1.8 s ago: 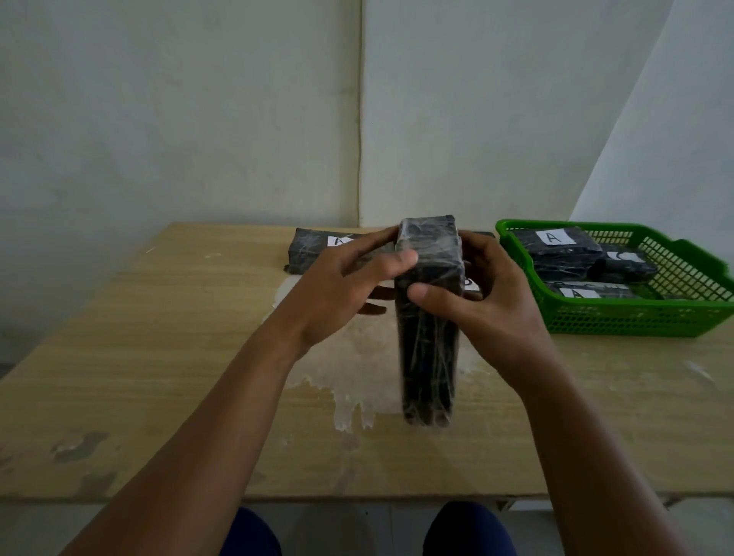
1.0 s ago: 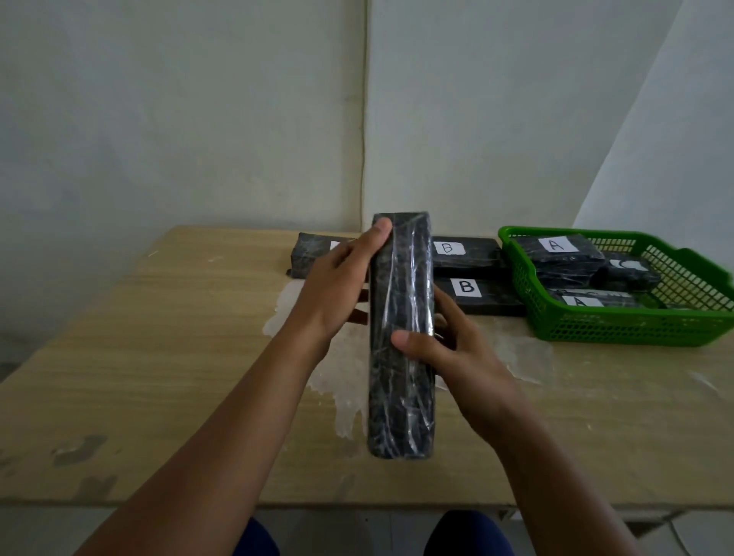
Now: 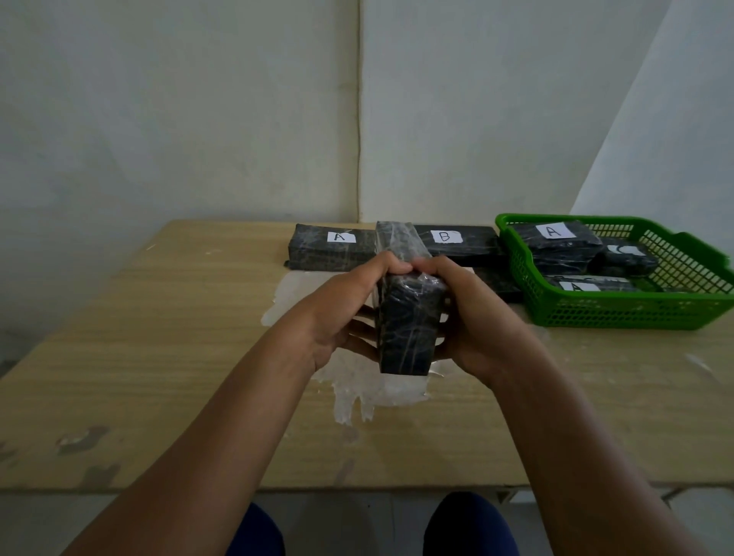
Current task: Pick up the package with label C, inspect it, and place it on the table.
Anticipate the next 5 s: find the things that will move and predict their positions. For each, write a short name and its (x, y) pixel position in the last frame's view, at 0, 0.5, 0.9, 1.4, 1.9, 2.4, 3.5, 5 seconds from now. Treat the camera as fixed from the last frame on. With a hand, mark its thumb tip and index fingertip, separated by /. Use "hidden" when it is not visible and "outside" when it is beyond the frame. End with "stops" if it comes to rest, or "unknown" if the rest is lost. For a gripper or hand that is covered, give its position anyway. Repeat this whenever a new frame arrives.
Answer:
black wrapped package labeled C: (408, 298) (427, 279) (430, 280) (421, 277) (425, 298) (421, 294) (413, 288) (431, 271)
left hand: (411, 269)/(416, 295) (427, 283)/(410, 214) (426, 264)/(416, 214) (411, 245)/(428, 269) (419, 242)/(422, 264) (422, 304)/(405, 211) (416, 274)/(422, 296) (424, 246)/(432, 268)
right hand: (409, 265)/(397, 278) (440, 285)/(444, 217) (436, 276)/(451, 217) (428, 247)/(416, 244) (403, 302)/(444, 230) (414, 321)/(442, 227) (423, 269)/(402, 297) (440, 235)/(430, 259)

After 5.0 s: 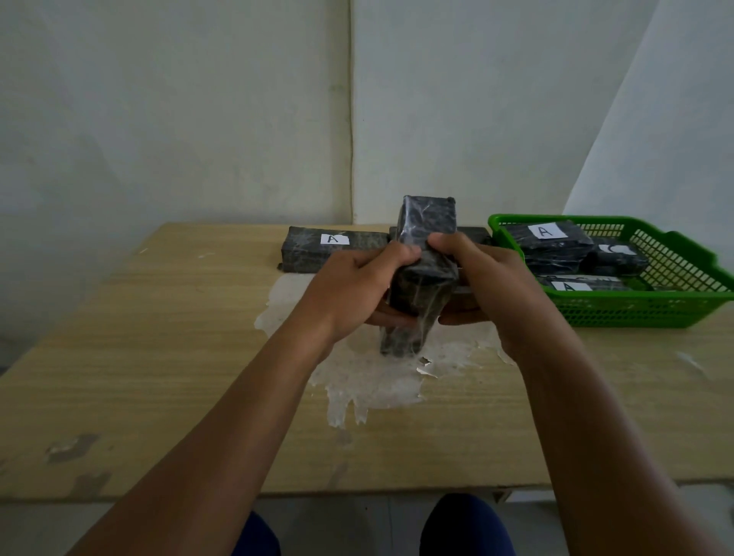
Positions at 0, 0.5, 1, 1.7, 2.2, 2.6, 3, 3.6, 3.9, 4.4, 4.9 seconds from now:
black wrapped package labeled C: (421, 273) (421, 297) (417, 298) (417, 297) (403, 296) (382, 309) (404, 275) (407, 288) (389, 272) (413, 274) (338, 329)
left hand: (414, 248)/(423, 270) (397, 218)/(411, 263) (402, 245)/(414, 258) (369, 235)/(383, 229) (390, 249)/(376, 225) (359, 204)/(349, 254) (386, 269)/(389, 267) (383, 297)/(394, 289) (381, 260)/(385, 272) (372, 302)/(373, 253) (338, 365)/(329, 299)
right hand: (429, 237)/(420, 260) (393, 284)/(432, 234) (404, 294)/(438, 229) (402, 260)/(438, 214) (446, 263)/(442, 237) (396, 327)/(397, 306) (421, 307)/(414, 287) (429, 302)/(413, 302) (394, 319)/(414, 254) (461, 286)/(453, 282) (401, 324)/(409, 322)

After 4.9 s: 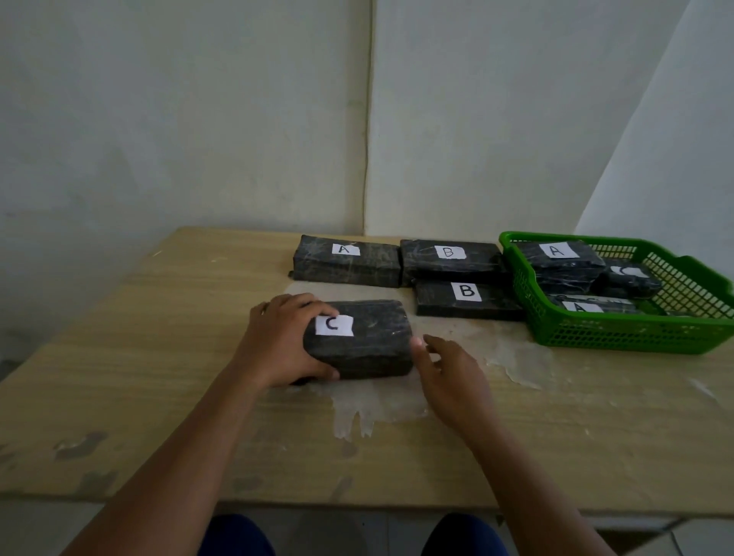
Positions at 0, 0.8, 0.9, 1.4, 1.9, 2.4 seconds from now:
black wrapped package labeled C: (347, 339) (354, 297) stops
left hand: (346, 376)/(339, 309) (350, 323)/(342, 293) (351, 321)/(344, 292) (351, 318)/(344, 290) (348, 318)/(341, 289) (344, 326)/(341, 305)
right hand: (410, 337)/(417, 336) (396, 367)/(405, 346) stops

